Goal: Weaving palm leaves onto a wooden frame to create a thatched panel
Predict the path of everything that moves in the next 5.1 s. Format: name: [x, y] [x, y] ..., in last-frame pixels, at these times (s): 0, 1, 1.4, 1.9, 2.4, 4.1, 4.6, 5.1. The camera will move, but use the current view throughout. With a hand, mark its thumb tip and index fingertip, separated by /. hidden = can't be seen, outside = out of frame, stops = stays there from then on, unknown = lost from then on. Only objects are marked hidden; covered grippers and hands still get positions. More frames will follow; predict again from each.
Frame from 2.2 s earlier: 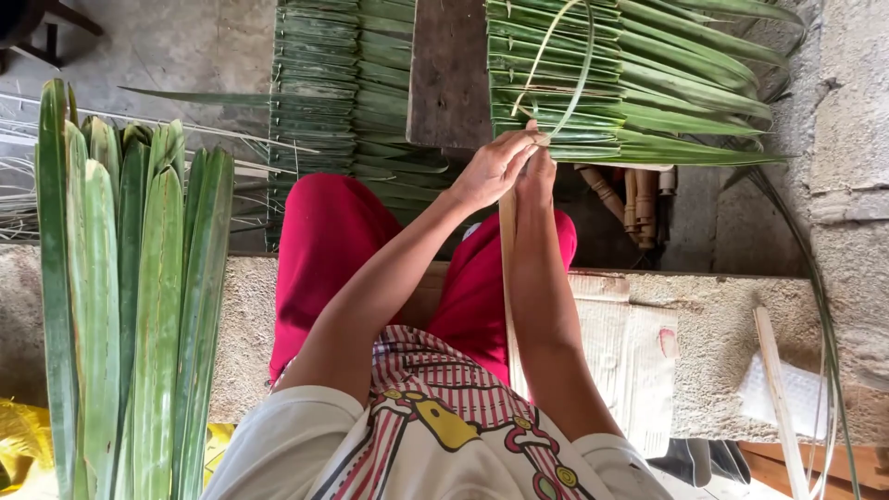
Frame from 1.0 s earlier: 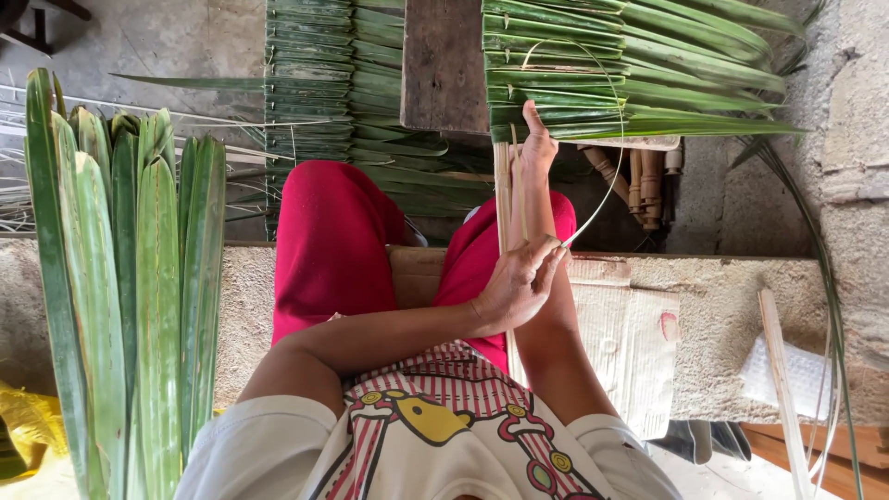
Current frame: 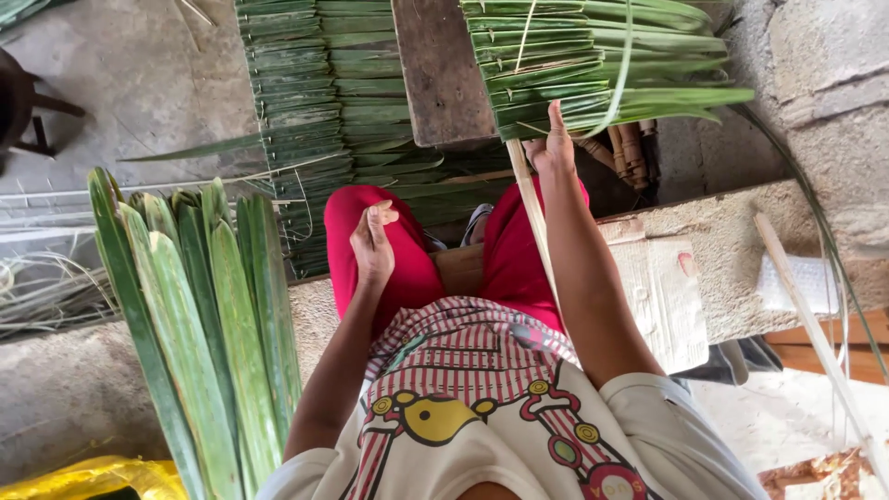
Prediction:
thatched palm panel on wooden slat: [569, 58] [595, 17] outside outside outside outside stops
left hand: [372, 207]/[392, 204] [411, 206]/[418, 216] [438, 226]/[434, 234] stops
right hand: [557, 99]/[546, 110] [546, 174]/[524, 174] [577, 142]/[568, 160] [599, 92]/[583, 118] outside/[567, 25] [554, 149]/[516, 154] [556, 138]/[517, 146] [594, 138]/[538, 150]

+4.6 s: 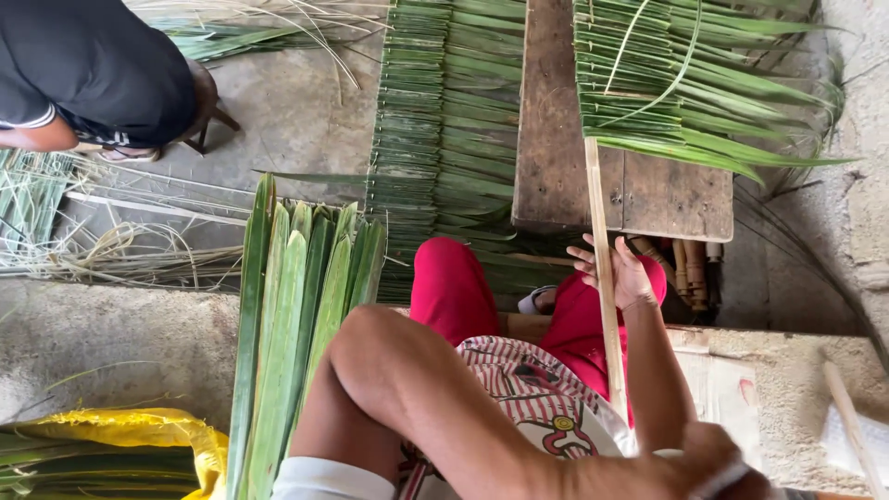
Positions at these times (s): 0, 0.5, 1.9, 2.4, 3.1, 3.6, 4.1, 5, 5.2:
long green palm leaf: hidden hidden hidden [321, 394] [312, 383] [347, 282] [437, 234] [503, 144] [509, 151]
left hand: outside/[781, 499] [439, 292]/[424, 296] [306, 347]/[304, 346] [351, 349]/[323, 344] [320, 346]/[316, 343] [350, 301]/[339, 303] [479, 219]/[507, 198] [570, 164]/[592, 144] [573, 166]/[594, 145]
right hand: [617, 236]/[580, 236] [651, 244]/[597, 244] [616, 250]/[580, 245] [617, 251]/[581, 245] [625, 250]/[592, 243] [628, 249]/[603, 244] [621, 227]/[612, 224] [622, 149]/[611, 167] [624, 148]/[616, 163]

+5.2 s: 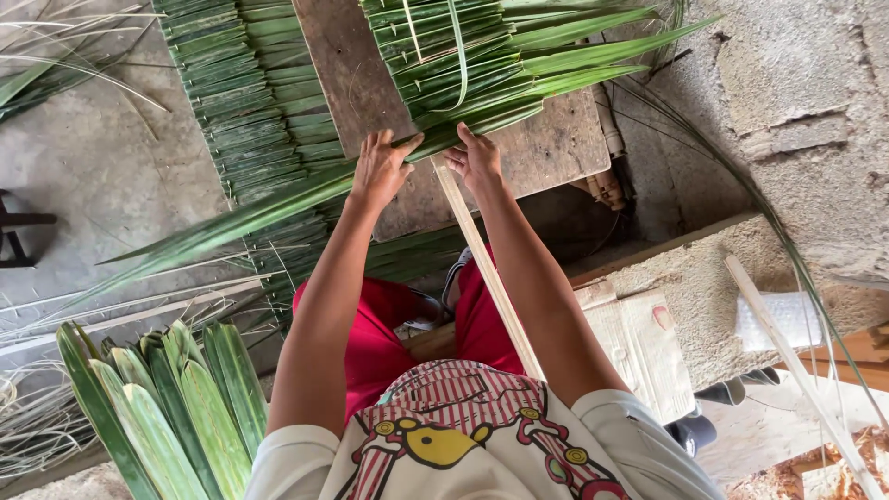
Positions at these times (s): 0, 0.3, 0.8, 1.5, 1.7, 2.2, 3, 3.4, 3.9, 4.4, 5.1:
thatched palm panel on wooden slat: [479, 53] [479, 53] [479, 53] [481, 55] [482, 58] [478, 65] [476, 64] [472, 68] [471, 74] [467, 68] [469, 58]
long green palm leaf: [333, 181] [357, 177] [401, 168] [469, 172] [469, 154] [567, 110] [545, 135] [539, 128] [538, 113] [532, 106] [526, 105]
left hand: [411, 170]/[422, 139] [427, 165]/[413, 144] [446, 145]/[415, 159] [450, 129]/[436, 142] [450, 126]/[438, 139] [444, 135]/[439, 138] [418, 154]/[438, 148] [418, 154]/[445, 153] [398, 139]/[435, 143] [425, 125]/[403, 149] [404, 59]/[398, 49]
right hand: [459, 123]/[464, 134] [464, 123]/[468, 134] [460, 126]/[463, 136] [486, 147]/[480, 173] [505, 146]/[452, 163] [542, 96]/[544, 117] [527, 120]/[525, 138] [523, 113]/[521, 131] [518, 97]/[516, 111] [473, 104]/[473, 125] [435, 117]/[445, 122]

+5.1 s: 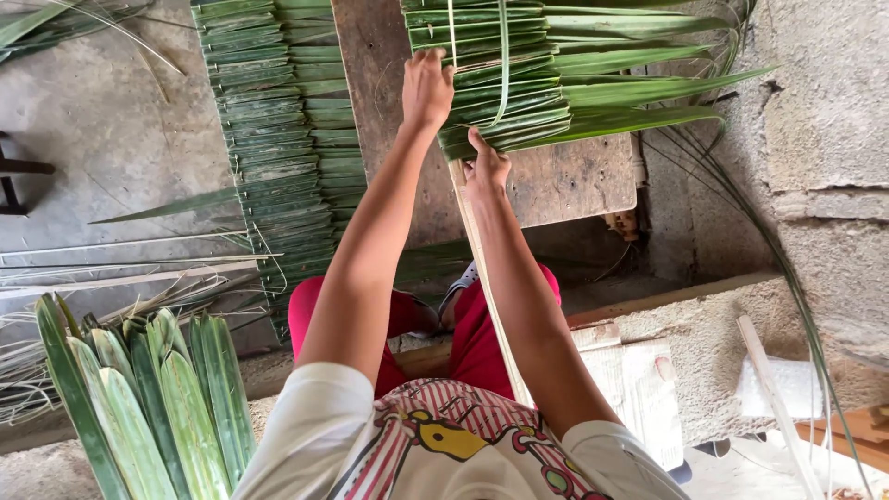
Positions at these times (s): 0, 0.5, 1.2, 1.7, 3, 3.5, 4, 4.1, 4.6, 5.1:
thatched palm panel on wooden slat: [511, 69] [509, 75] [514, 85] [514, 90] [502, 85] stops
thin pale stitching strip: [503, 21] [499, 26] [466, 62] [480, 45] [487, 58] stops
long green palm leaf: [563, 128] [559, 132] [564, 130] [568, 129] [585, 136] stops
left hand: [445, 64]/[439, 51] [455, 43]/[453, 50] [457, 128]/[448, 132] [457, 129]/[449, 133] [298, 292]/[296, 290] [250, 393]/[249, 388] [145, 493]/[130, 496] [160, 483]/[148, 486] [180, 474]/[152, 482] [147, 476]/[152, 468]
right hand: [468, 128]/[477, 134] [469, 130]/[478, 137] [469, 129]/[488, 140] [470, 132]/[494, 144] [501, 235]/[486, 221] [516, 239]/[511, 255] [511, 250]/[504, 241] [513, 250]/[504, 240] [506, 260]/[497, 250] [506, 262]/[499, 254]

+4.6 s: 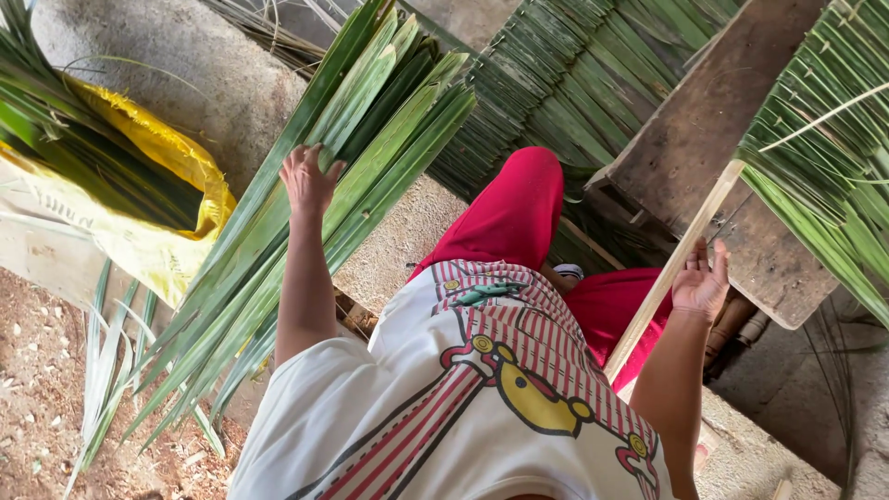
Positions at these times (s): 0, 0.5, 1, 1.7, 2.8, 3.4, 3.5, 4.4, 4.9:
thatched palm panel on wooden slat: [833, 132] [833, 132] [833, 132] [833, 132] [833, 132] [833, 132] [833, 132] [837, 160] [819, 164]
long green palm leaf: hidden [282, 195] [274, 179] [276, 121] [623, 114] [629, 121] [633, 122] [737, 205] [827, 255]
left hand: [338, 159]/[315, 144] [336, 131]/[337, 132] [326, 133]/[313, 119] outside/[330, 3] [716, 160]/[707, 147] [710, 164]/[712, 154] [706, 166]/[702, 160] [768, 178]/[718, 170] [738, 173]/[718, 174]
right hand: [731, 246]/[719, 238] [729, 247]/[719, 241] [731, 249]/[720, 241] [729, 254]/[721, 246] [757, 198]/[716, 194] [729, 176]/[712, 190] [731, 175]/[716, 189] [763, 219]/[724, 225] [826, 225]/[788, 244]

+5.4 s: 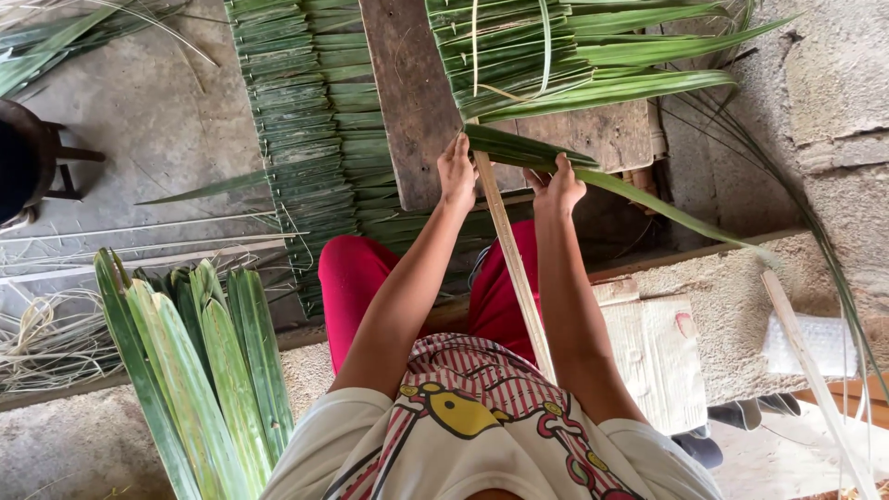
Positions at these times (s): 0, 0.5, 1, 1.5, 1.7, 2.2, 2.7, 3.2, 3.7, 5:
thin pale stitching strip: [545, 17] [545, 17] [545, 17] [545, 17] [545, 17] [545, 17] [545, 17] outside [587, 3] [587, 3]
long green palm leaf: [583, 171] [591, 143] [583, 140] [589, 118] [591, 106] [582, 124] [580, 110] [585, 108] [597, 102] [591, 110]
left hand: [469, 128]/[465, 129] [464, 121]/[476, 126] [467, 142]/[485, 141] [448, 126]/[466, 133] [472, 109]/[466, 119] [479, 116]/[466, 120] [484, 120]/[474, 123] [477, 91]/[472, 87] [461, 89]/[462, 85] [467, 128]/[472, 130]
right hand: [563, 149]/[567, 162] [569, 128]/[572, 140] [564, 120]/[563, 132] [569, 105]/[571, 115] [565, 95]/[564, 105] [536, 114]/[534, 129] [489, 103]/[492, 127] [486, 103]/[491, 119] [494, 92]/[499, 107] [490, 85]/[497, 103]

